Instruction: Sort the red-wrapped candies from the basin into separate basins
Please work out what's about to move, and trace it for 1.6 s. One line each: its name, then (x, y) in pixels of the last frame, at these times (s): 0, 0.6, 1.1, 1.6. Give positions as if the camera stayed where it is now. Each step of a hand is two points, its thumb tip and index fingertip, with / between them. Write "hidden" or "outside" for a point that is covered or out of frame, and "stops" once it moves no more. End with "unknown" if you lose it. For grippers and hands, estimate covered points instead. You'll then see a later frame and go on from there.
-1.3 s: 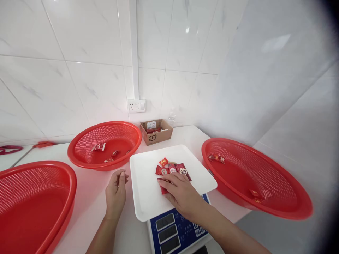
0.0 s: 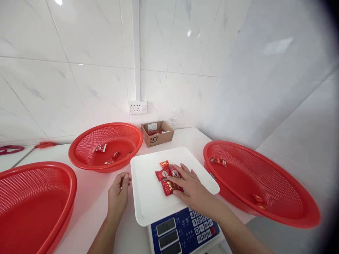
right hand: (174, 189)/(166, 177) (165, 188)/(163, 170) (169, 192)/(161, 177) (165, 176)/(162, 162)

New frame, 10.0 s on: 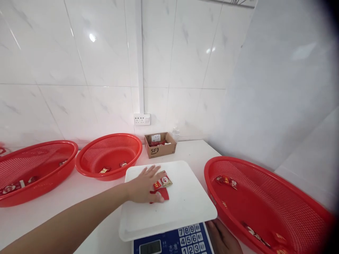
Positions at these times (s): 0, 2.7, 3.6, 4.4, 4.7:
red plastic basin: (270, 208) (265, 196) (176, 146) (256, 203) (248, 206)
bunch of red and maroon candies: hidden hidden (164, 176) (159, 181) (159, 181)
right hand: (208, 222)/(203, 221) (295, 227)/(293, 236) (203, 208)/(202, 216) (253, 218)/(247, 220) (236, 228)/(234, 246)

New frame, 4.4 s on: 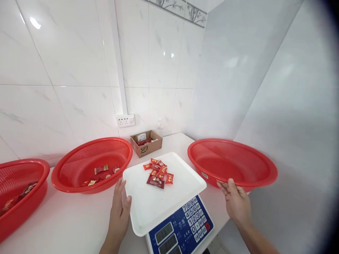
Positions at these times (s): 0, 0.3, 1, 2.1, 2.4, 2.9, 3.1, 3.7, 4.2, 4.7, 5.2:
bunch of red and maroon candies: (158, 174) (158, 174) (157, 173) (156, 172) (156, 172) (152, 180) (162, 182) stops
right hand: (229, 177)/(224, 181) (220, 188)/(221, 201) (164, 183)/(156, 170) (202, 158)/(199, 158) (181, 165)/(177, 157) (152, 191)/(143, 178) (171, 197)/(157, 182) (171, 180)/(163, 178) (164, 189)/(158, 181) (171, 187)/(165, 180) (165, 189)/(159, 171)

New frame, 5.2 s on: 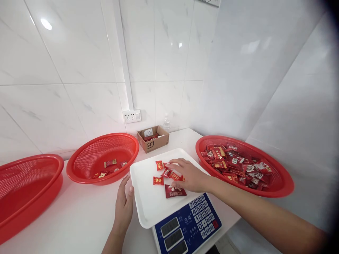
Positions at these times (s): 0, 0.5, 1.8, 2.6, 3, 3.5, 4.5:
bunch of red and maroon candies: (168, 179) (160, 178) (165, 176) stops
right hand: (171, 186)/(165, 167) (160, 187)/(153, 174) (161, 193)/(156, 193) (186, 175)/(180, 167) (176, 185)/(168, 173) (169, 184)/(164, 170) (171, 185)/(164, 172)

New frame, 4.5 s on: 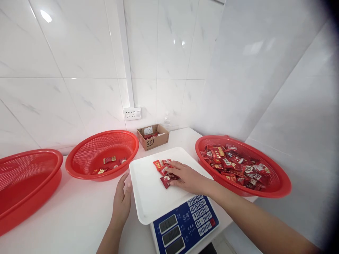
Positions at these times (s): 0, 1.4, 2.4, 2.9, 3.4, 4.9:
right hand: (170, 183)/(164, 170) (208, 159)/(195, 155) (163, 187)/(156, 181) (172, 188)/(162, 165) (162, 181)/(159, 162) (167, 181)/(160, 171)

